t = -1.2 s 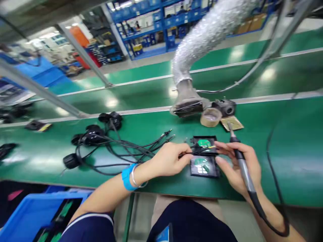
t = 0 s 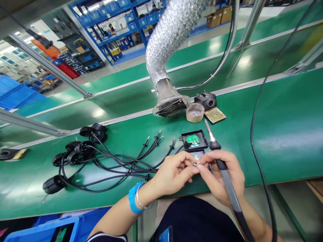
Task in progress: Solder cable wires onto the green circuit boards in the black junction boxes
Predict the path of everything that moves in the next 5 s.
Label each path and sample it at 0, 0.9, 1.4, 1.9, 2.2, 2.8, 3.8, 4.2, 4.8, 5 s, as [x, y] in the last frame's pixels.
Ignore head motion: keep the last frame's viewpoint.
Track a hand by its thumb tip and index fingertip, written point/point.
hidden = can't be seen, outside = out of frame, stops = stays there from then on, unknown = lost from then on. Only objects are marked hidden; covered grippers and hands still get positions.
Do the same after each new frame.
soldering iron: [223, 169] [217, 181] [219, 178] [220, 167] [213, 167] [202, 164] [226, 183] [224, 181] [225, 184] [224, 188]
black power cable with plug: [121, 172] [124, 169] [128, 169] [130, 166] [131, 164] stops
left hand: [198, 168]/[196, 169] [190, 168]/[188, 175] [187, 178]/[196, 177] [184, 165]/[187, 168] [186, 165]/[188, 166] [186, 166]/[189, 166] [184, 165]/[187, 167] stops
right hand: [201, 168]/[208, 155] [195, 177]/[204, 166] [203, 176]/[204, 171] [207, 164]/[206, 158] [200, 165]/[201, 156] [197, 161]/[194, 156] [211, 177]/[205, 167] [211, 175]/[207, 167] [210, 178]/[206, 168] [210, 180]/[205, 171]

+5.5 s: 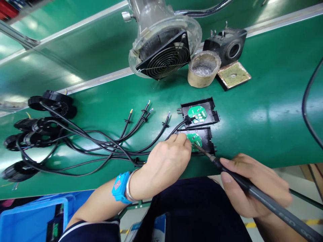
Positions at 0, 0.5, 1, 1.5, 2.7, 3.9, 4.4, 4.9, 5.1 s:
soldering iron: [250, 188] [251, 187] [252, 186] [252, 186] [227, 163] [256, 166] [253, 167] [251, 169] [252, 162]
left hand: [181, 148]/[184, 151] [182, 147]/[182, 149] [183, 146]/[184, 149] [182, 148]/[185, 153] [183, 148]/[185, 152] [188, 145]/[185, 150] stops
right hand: [224, 172]/[222, 163] [226, 171]/[223, 163] [224, 170]/[222, 161] [226, 169]/[223, 161] [207, 156]/[207, 145] [236, 160]/[225, 168] [234, 163]/[226, 173] [236, 162]/[226, 174] [236, 159]/[225, 169]

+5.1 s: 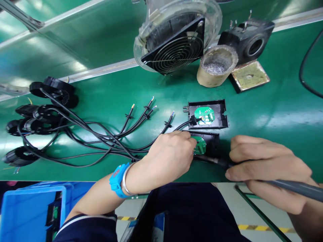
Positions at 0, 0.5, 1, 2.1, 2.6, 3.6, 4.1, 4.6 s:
soldering iron: [262, 178] [267, 169] [287, 171] [279, 55] stops
black power cable with plug: [106, 148] [106, 148] [104, 147] [120, 150] stops
left hand: [191, 149]/[186, 154] [189, 150]/[187, 154] [188, 149]/[187, 153] [199, 151]/[210, 124] [230, 190]/[253, 157] outside unknown
right hand: [243, 172]/[231, 182] [244, 164]/[239, 176] [265, 164]/[262, 170] [255, 114]/[257, 99] outside unknown

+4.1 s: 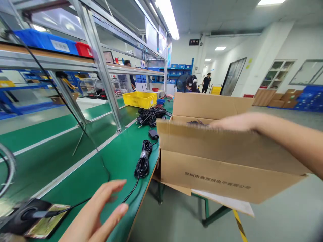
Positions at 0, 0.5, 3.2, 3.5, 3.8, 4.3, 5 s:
cardboard box: [222, 151] [225, 167] hidden hidden hidden hidden hidden
bundle of coiled black cables: [194, 143] [195, 143] hidden outside outside outside hidden
clear plastic wrap band: [185, 147] [186, 143] hidden hidden hidden outside hidden
left hand: [119, 207]/[122, 186] [190, 191]/[180, 155] unknown
right hand: [209, 132]/[209, 128] [196, 142]/[196, 140] unknown

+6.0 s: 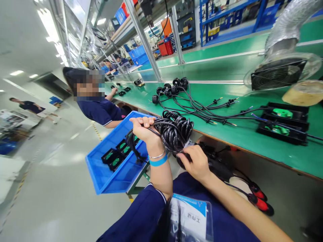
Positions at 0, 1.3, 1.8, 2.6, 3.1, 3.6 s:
bundle of coiled black cables: [176, 133] [160, 164] [166, 158] [167, 136] [165, 138] [144, 162]
clear plastic wrap band: [189, 146] [174, 155] [180, 153] [174, 154] [201, 142] hidden
left hand: [127, 118]/[141, 125] [106, 165]/[122, 166] [110, 155]/[125, 172] [129, 115]/[140, 120] [129, 115]/[139, 125] [109, 150]/[127, 162]
right hand: [181, 157]/[181, 155] [178, 155]/[180, 153] [175, 147]/[172, 150] [186, 155]/[184, 155] [204, 140]/[204, 155] [140, 146]/[137, 144]

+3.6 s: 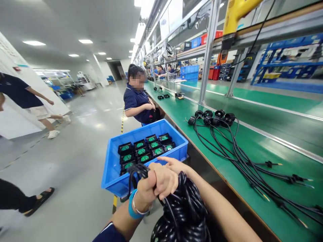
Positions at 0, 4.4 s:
bundle of coiled black cables: [182, 212] [213, 191]
left hand: [153, 171]/[158, 190] [207, 137]/[206, 145]
right hand: [162, 162]/[159, 157] [169, 176]/[170, 179]

